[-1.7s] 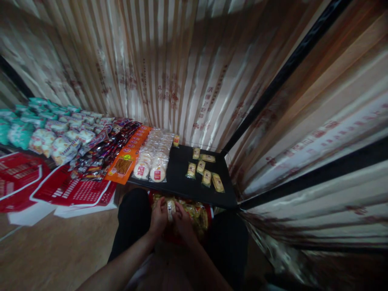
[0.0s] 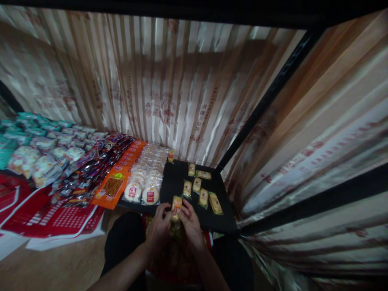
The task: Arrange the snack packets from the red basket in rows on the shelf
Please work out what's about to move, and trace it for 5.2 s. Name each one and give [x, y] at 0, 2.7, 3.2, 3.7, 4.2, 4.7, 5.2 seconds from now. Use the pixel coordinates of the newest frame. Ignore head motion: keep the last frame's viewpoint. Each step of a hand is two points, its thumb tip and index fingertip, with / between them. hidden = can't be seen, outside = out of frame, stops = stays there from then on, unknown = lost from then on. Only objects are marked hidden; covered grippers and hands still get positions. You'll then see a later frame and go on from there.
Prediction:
yellow snack packet with red label: [176, 207] [171, 162] stops
yellow snack packet with red label: hidden hidden hidden hidden [171, 232] [170, 225] [178, 213]
left hand: [170, 218]/[176, 213] [180, 185]/[179, 180] [172, 243]/[173, 236] [175, 245]/[178, 239] [171, 234]/[171, 231] [166, 227]/[162, 224] [178, 222]/[170, 218]

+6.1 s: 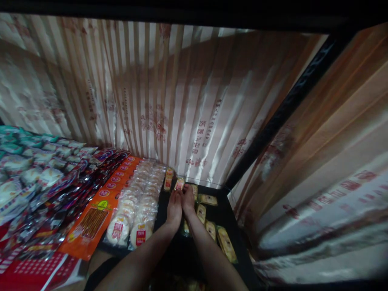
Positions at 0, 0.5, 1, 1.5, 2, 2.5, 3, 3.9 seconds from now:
yellow snack packet with red label: [179, 185] [179, 178] stops
yellow snack packet with red label: [186, 227] [186, 227] [186, 227] [186, 227] [190, 225] [180, 247] [180, 233] [179, 190]
left hand: [177, 195]/[180, 191] [177, 185]/[180, 182] [174, 187]/[173, 181] [178, 192]/[181, 189] [188, 238]/[194, 223] [178, 260]/[185, 247] [176, 235]/[177, 220] [176, 201]/[177, 196]
right hand: [181, 190]/[183, 184] [180, 181]/[181, 177] [178, 180]/[179, 179] [180, 187]/[177, 181] [195, 229]/[190, 217] [193, 256]/[183, 241] [182, 240]/[179, 232] [180, 195]/[180, 187]

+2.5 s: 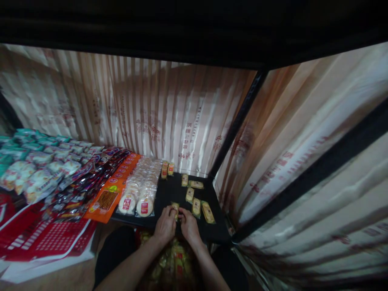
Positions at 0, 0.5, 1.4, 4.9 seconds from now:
yellow snack packet with red label: [175, 211] [174, 201] [173, 177] [170, 175]
left hand: [173, 219]/[178, 212] [171, 201]/[172, 193] [172, 183]/[172, 181] [168, 232]/[170, 228]
right hand: [184, 217]/[176, 209] [176, 206]/[174, 203] [174, 180]/[175, 175] [175, 245]/[170, 245]

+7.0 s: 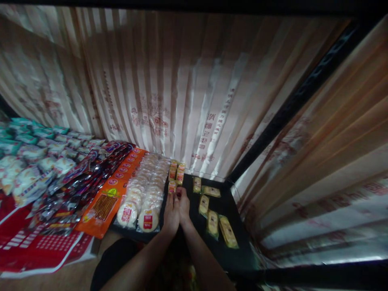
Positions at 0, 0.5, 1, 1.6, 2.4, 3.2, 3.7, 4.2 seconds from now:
yellow snack packet with red label: [172, 188] [171, 181] stops
yellow snack packet with red label: [204, 205] [204, 205] [204, 205] [204, 205] [180, 241] [179, 220] [179, 201] [180, 183]
left hand: [176, 200]/[173, 194] [177, 191]/[175, 185] [179, 190]/[179, 183] [185, 207]/[184, 203] [172, 249]/[176, 243] [174, 234]/[177, 224] [177, 220]/[176, 205] [177, 204]/[179, 190]

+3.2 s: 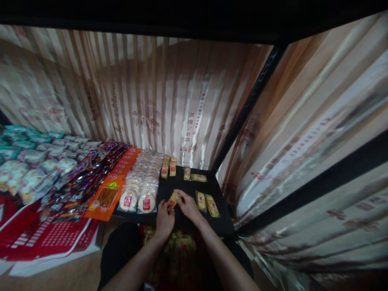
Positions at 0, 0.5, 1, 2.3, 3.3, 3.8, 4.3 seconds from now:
yellow snack packet with red label: [173, 200] [173, 186] [173, 172] stops
left hand: [170, 210]/[171, 204] [171, 201]/[170, 190] [171, 188]/[172, 178] [172, 189]/[172, 181] [157, 257]/[163, 247] unknown
right hand: [177, 197]/[174, 191] [175, 188]/[177, 178] [176, 177]/[176, 171] [176, 178]/[178, 175] [169, 246]/[164, 243] unknown

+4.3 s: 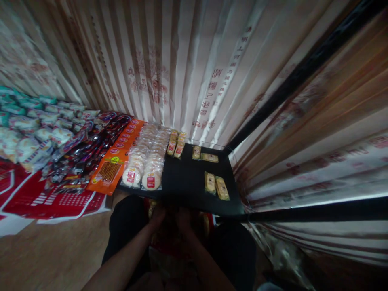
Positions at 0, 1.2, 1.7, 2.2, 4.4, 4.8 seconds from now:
yellow snack packet with red label: hidden [173, 224] [178, 209] [179, 185] [170, 154] [170, 154]
left hand: [170, 207]/[172, 205] [166, 223]/[164, 211] [175, 214]/[170, 208] [176, 207]/[179, 192] [177, 170]/[177, 165] [178, 189]/[178, 182]

